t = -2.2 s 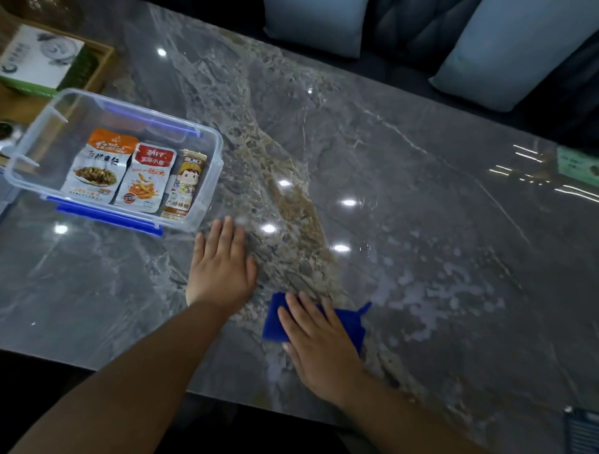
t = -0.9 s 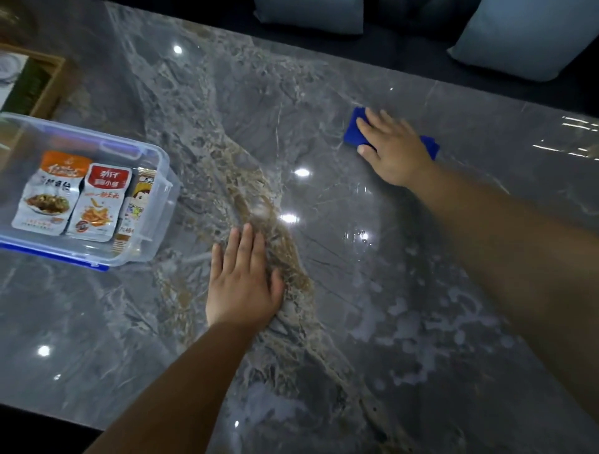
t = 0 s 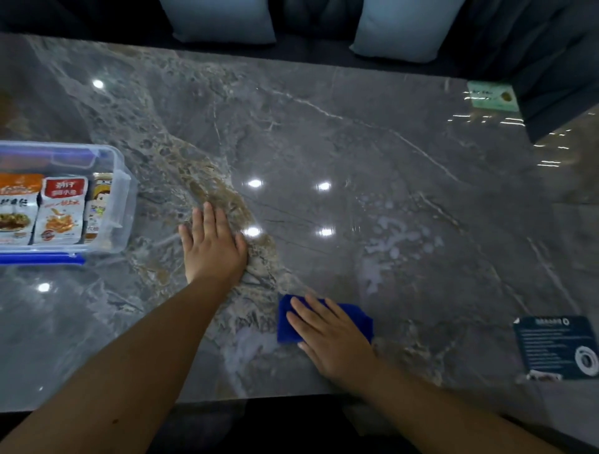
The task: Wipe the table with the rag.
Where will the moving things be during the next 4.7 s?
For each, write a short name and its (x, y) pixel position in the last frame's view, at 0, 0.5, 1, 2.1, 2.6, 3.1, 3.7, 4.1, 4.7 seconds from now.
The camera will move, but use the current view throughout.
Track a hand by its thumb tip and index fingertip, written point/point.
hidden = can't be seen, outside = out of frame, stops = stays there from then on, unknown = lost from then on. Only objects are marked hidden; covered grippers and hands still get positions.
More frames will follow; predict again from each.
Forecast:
blue rag: (324, 321) (366, 289) (369, 139) (384, 330) (418, 287) (444, 142) (420, 165) (434, 274) (459, 316)
left hand: (236, 232)/(213, 208) (293, 232)/(273, 205) (292, 232)/(271, 205) (294, 230)/(273, 204) (349, 237)/(330, 212) (350, 238)/(330, 210) (350, 238)/(331, 210) (351, 237)/(332, 209) (392, 240)/(378, 210)
right hand: (301, 345)/(291, 316) (355, 266)/(346, 262) (366, 131)/(357, 125) (366, 350)/(349, 325) (417, 263)/(411, 261) (447, 123)/(433, 127) (404, 175)/(397, 157) (417, 289)/(405, 266) (461, 303)/(449, 293)

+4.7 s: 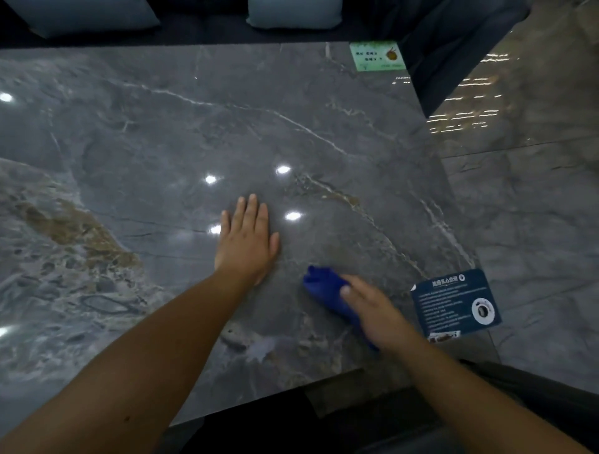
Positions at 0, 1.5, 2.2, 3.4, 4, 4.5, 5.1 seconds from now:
blue rag: (339, 301) (352, 329) (340, 318) (77, 389) (101, 387) (205, 370) (292, 321)
left hand: (275, 231)/(259, 201) (276, 235)/(260, 205) (58, 344)/(41, 315) outside stops
right hand: (341, 287)/(327, 279) (330, 346)/(321, 319) (317, 325)/(326, 297) (68, 387)/(82, 353) (75, 408)/(90, 365) (220, 353)/(202, 356) (267, 326)/(298, 297)

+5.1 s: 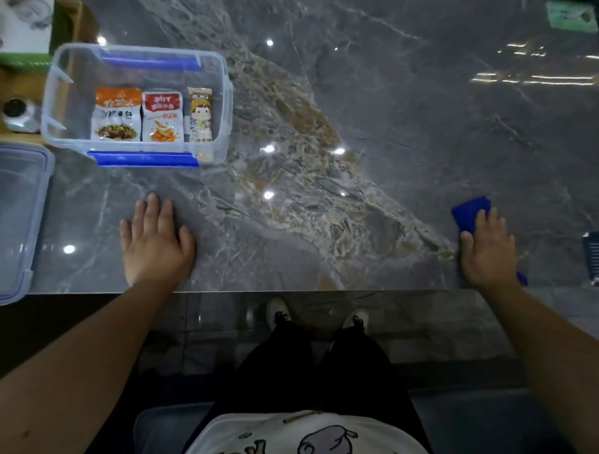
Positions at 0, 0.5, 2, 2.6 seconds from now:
blue rag: (483, 234) (249, 260) (596, 234) (579, 186)
left hand: (184, 228)/(164, 202) (162, 218)/(160, 202) (572, 226)/(571, 219) (555, 196)/(546, 183)
right hand: (465, 232)/(482, 219) (229, 271)/(230, 244) outside/(595, 221) (598, 211)/(591, 199)

